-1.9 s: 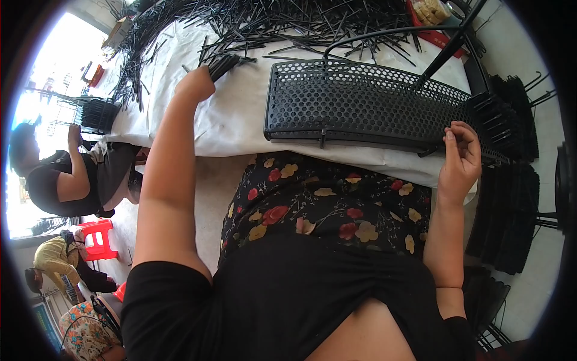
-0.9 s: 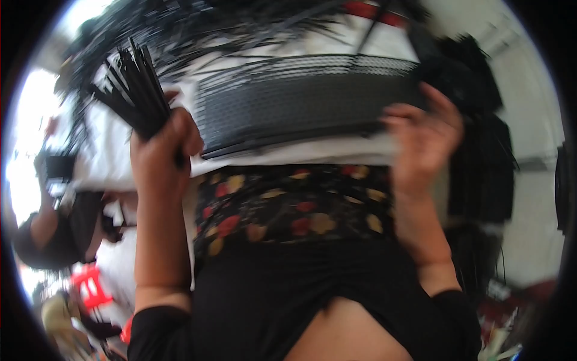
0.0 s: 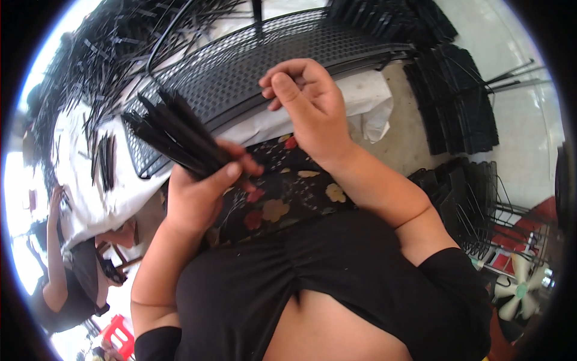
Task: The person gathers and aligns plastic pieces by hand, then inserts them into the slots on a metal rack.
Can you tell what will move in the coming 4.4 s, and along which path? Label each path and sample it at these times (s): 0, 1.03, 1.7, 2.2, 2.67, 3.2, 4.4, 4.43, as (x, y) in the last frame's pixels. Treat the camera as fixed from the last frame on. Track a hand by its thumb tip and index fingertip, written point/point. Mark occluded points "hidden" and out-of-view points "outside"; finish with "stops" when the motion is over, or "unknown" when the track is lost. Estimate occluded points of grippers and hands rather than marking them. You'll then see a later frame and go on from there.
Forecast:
bundle of black plastic sticks: (180, 137) (243, 163) (211, 147) (208, 153) (195, 157) (198, 157) (200, 151) (202, 151)
small bunch of black plastic sticks: hidden hidden hidden hidden hidden (234, 152) (246, 147) (247, 147)
left hand: (238, 164)/(241, 149) (271, 193)/(270, 184) (231, 168)/(248, 152) (217, 174)/(237, 151) (215, 166)/(230, 155) (226, 172)/(233, 162) (230, 169)/(228, 160) (231, 169)/(229, 161)
right hand: (266, 86)/(261, 82) (213, 146)/(208, 132) (227, 130)/(229, 130) (213, 138)/(212, 133) (203, 147)/(202, 142) (219, 132)/(211, 113) (239, 123)/(233, 119) (239, 124)/(233, 121)

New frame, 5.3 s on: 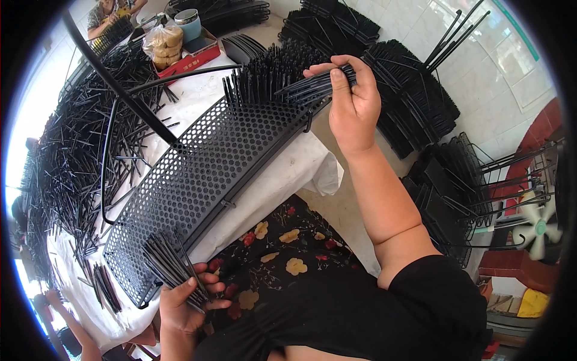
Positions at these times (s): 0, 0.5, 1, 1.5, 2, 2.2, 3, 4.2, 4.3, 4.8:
bundle of black plastic sticks: (175, 267) (173, 265) (173, 265) (173, 261) (173, 265) (173, 262) (173, 263) (172, 262) (173, 262) (175, 254)
small bunch of black plastic sticks: (314, 86) (305, 90) (301, 90) (291, 89) hidden hidden hidden hidden hidden hidden
left hand: (190, 279)/(201, 266) (186, 273)/(199, 261) (192, 276)/(198, 267) (193, 274)/(198, 266) (194, 276)/(197, 268) (193, 275)/(197, 268) (193, 274)/(198, 267) (180, 273)/(191, 261) (180, 273)/(191, 261) (200, 266)/(202, 262)
right hand: (335, 69)/(332, 59) (313, 72)/(312, 65) (312, 70)/(309, 63) (301, 72)/(295, 65) (270, 63)/(260, 47) (279, 64)/(271, 55) (289, 73)/(287, 62) (273, 67)/(270, 51) (270, 68)/(266, 46) (219, 159)/(219, 145)

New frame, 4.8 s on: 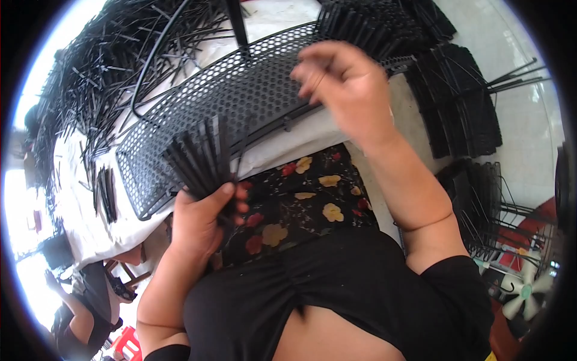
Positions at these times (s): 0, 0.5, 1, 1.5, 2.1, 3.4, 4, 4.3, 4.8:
bundle of black plastic sticks: (204, 164) (215, 161) (201, 163) (201, 160) (199, 161) (199, 163) (206, 164) (210, 166) (213, 168)
small bunch of black plastic sticks: hidden (256, 150) (344, 28) (344, 25) (334, 27) (317, 15) hidden hidden hidden
left hand: (229, 184)/(232, 181) (247, 181)/(251, 170) (228, 182)/(234, 175) (226, 181)/(232, 176) (224, 181)/(232, 175) (219, 179)/(231, 170) (233, 186)/(244, 174) (234, 185)/(244, 172) (234, 193)/(243, 169)
right hand: (301, 70)/(301, 59) (245, 134)/(237, 114) (357, 17)/(354, 9) (362, 13)/(361, 6) (350, 16)/(341, 7) outside (256, 161)/(253, 167) (235, 159)/(234, 159) (229, 169)/(229, 159)

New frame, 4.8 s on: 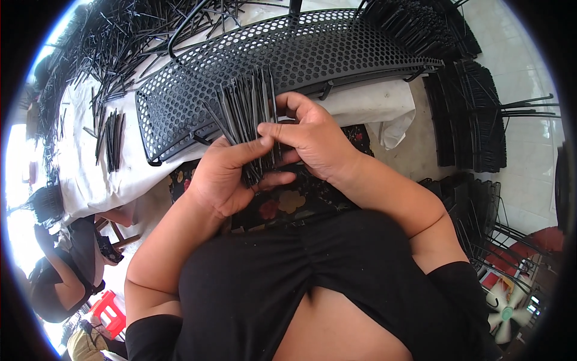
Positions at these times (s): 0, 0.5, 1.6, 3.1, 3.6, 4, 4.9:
bundle of black plastic sticks: (247, 117) (234, 127) (217, 129) (222, 136) (227, 143) (224, 146) (213, 137)
small bunch of black plastic sticks: hidden hidden (278, 122) (253, 135) (267, 140) (268, 142) (436, 41)
left hand: (265, 145)/(277, 125) (254, 153)/(267, 133) (247, 147)/(253, 135) (250, 152)/(265, 143) (262, 161)/(271, 152) (258, 160)/(267, 151) (236, 145)/(246, 145)
right hand: (264, 121)/(264, 113) (260, 125)/(261, 121) (274, 108)/(273, 104) (240, 132)/(238, 127) (256, 121)/(247, 99) (261, 112)/(249, 102) (460, 39)/(462, 26)

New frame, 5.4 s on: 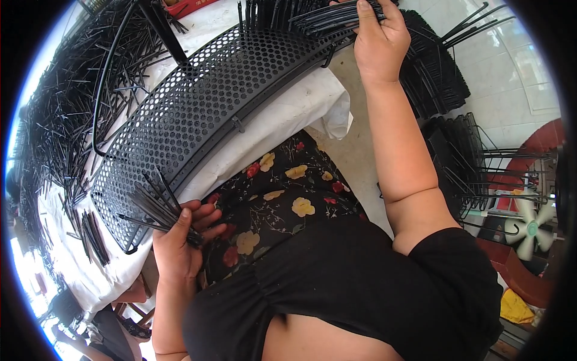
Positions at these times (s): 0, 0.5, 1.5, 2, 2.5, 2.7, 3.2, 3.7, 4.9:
small bunch of black plastic sticks: (334, 16) (321, 21) (319, 17) (305, 20) (309, 20) (311, 21) (316, 20) (309, 22) hidden
right hand: (358, 0)/outside (341, 4)/outside outside (314, 5)/outside (326, 4)/outside (337, 2)/outside outside outside outside

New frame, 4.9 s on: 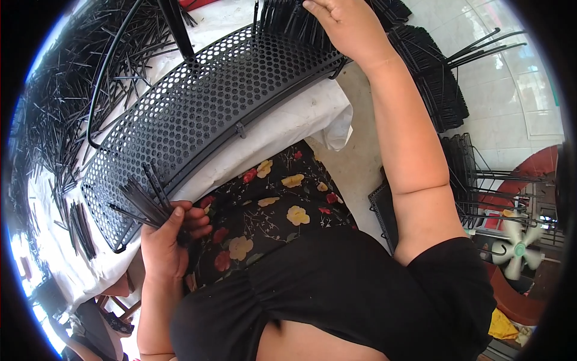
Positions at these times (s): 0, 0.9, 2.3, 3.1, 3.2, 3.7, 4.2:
bundle of black plastic sticks: (151, 203) (156, 200) (172, 180) (172, 179) (171, 175) (166, 177) (168, 179)
few black plastic sticks: hidden hidden hidden (232, 102) (299, 25) (310, 19) hidden
left hand: (179, 208)/(186, 204) (176, 205)/(186, 201) (195, 189)/(204, 188) (205, 192)/(214, 184) (193, 191)/(204, 184) (180, 199)/(194, 181) (185, 193)/(194, 185)
right hand: (307, 0)/outside (335, 8)/outside (354, 12)/(354, 6) (256, 56)/(252, 43) (321, 10)/outside (329, 2)/outside outside

